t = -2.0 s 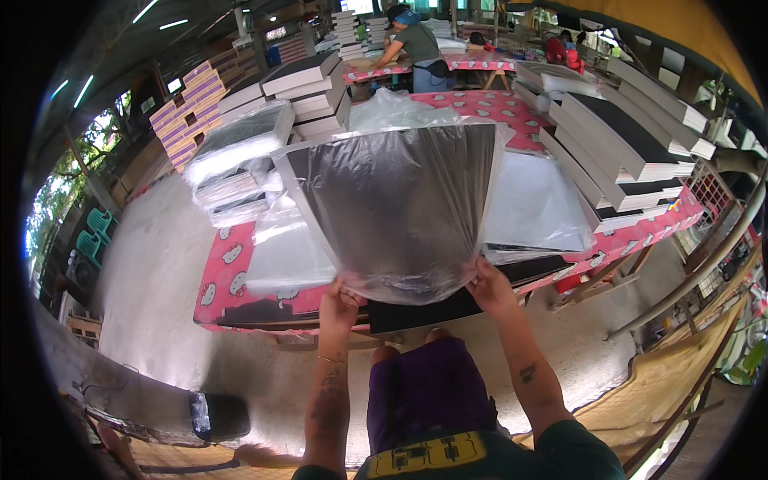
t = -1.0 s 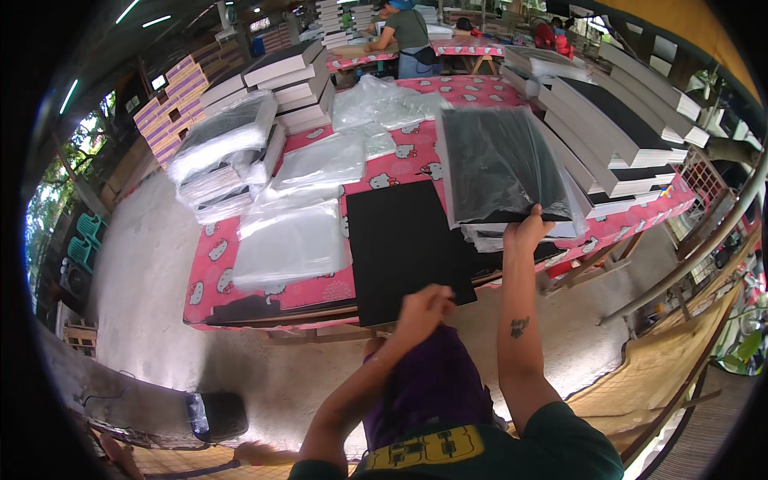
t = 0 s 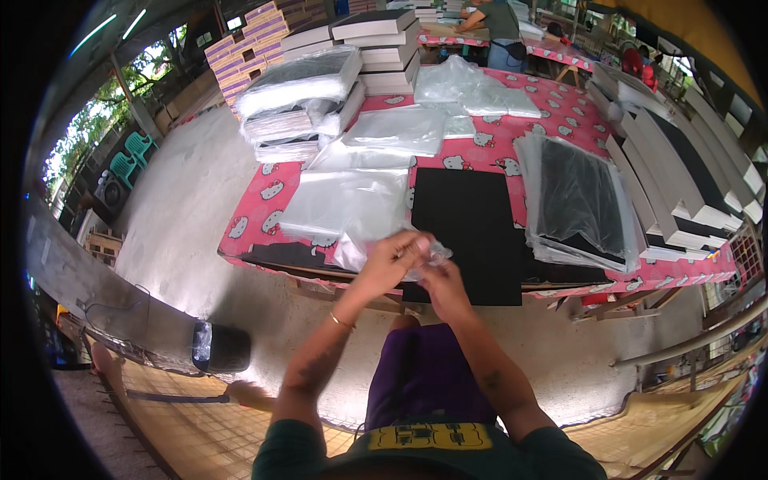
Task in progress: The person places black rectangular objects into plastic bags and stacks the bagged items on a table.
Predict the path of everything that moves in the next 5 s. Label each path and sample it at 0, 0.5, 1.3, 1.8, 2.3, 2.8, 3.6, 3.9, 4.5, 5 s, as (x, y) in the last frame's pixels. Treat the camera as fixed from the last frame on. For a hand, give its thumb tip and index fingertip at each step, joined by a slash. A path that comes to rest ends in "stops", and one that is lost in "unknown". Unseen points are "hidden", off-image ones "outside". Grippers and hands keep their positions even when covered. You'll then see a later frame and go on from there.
black and white board: (466, 232) (466, 232) (466, 232) (466, 232) (466, 232) (466, 232) (472, 198) (463, 168) (449, 216) (411, 173)
clear plastic bag: (386, 252) (425, 262) (470, 241) (467, 317) (471, 322) (457, 323) (480, 221) (465, 182) (454, 216) (418, 173)
left hand: (423, 244)/(425, 240) (386, 239)/(385, 240) (393, 267)/(376, 251) (387, 256)/(409, 276) (388, 316)/(403, 317) (390, 309)/(392, 297) (316, 195)/(344, 167) (379, 243)/(388, 240) (405, 243)/(406, 233) (378, 236)/(375, 222)
right hand: (420, 265)/(413, 253) (495, 262)/(480, 252) (528, 287)/(541, 292) (527, 332)/(514, 322) (557, 326)/(531, 305) (515, 326)/(514, 306) (618, 227)/(598, 190) (535, 254)/(526, 250) (478, 259)/(480, 245) (500, 246)/(521, 224)

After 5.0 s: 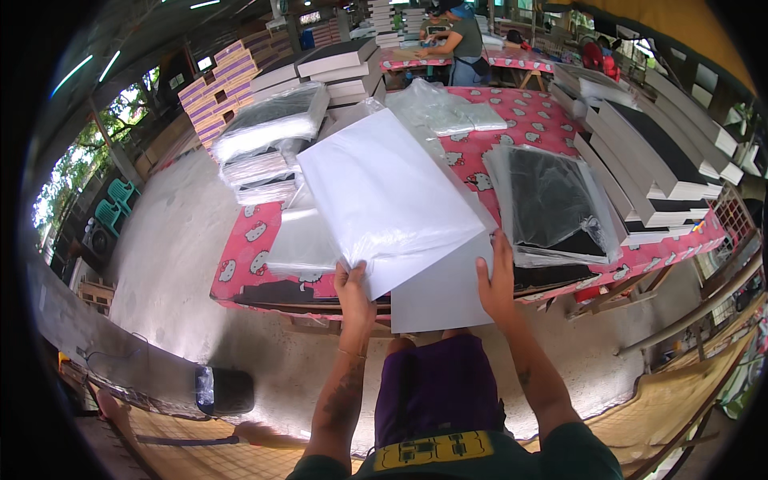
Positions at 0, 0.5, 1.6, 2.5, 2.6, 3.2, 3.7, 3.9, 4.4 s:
black and white board: (386, 202) (485, 179) (550, 203) stops
clear plastic bag: (390, 202) (488, 180) (550, 203) stops
clear plastic bag: (302, 244) (302, 244) (361, 232) (431, 254) (430, 259) (483, 275) (438, 303) (430, 308) (451, 270)
left hand: (362, 265)/(358, 252) (437, 282)/(444, 281) (374, 231)/(370, 225) (362, 238)/(362, 243) (343, 238)/(345, 244) (421, 267)/(418, 266) (398, 279)/(393, 279) (358, 293)/(357, 289) (391, 288)/(381, 266)
right hand: (479, 260)/(497, 235) (521, 215)/(538, 211) (386, 241)/(380, 239) (492, 249)/(482, 247) (506, 245)/(497, 243) (447, 278)/(444, 271) (465, 297)/(461, 270) (479, 314)/(472, 298) (533, 291)/(541, 286)

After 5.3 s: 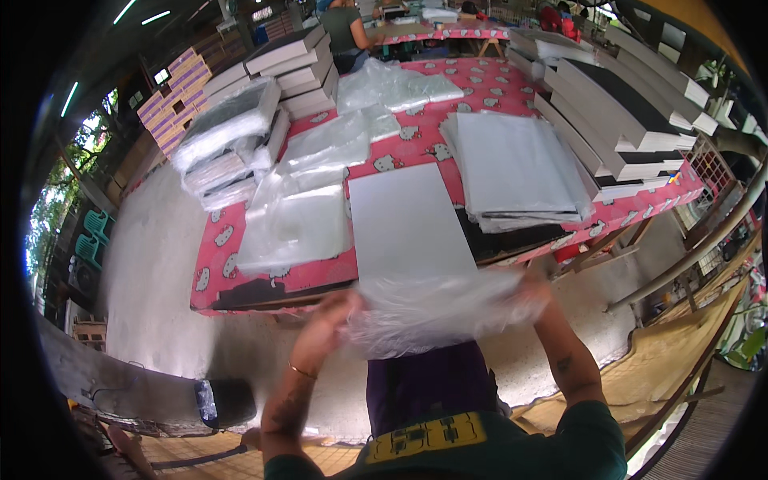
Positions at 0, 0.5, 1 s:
clear plastic bag: (438, 314) (424, 324) (424, 324)
white-faced board: (408, 234) (408, 234) (411, 273)
left hand: (355, 310)/(365, 312) (365, 322)/(366, 311) (337, 323)/(339, 304)
right hand: (517, 295)/(486, 278) (486, 299)/(484, 280) (515, 298)/(508, 270)

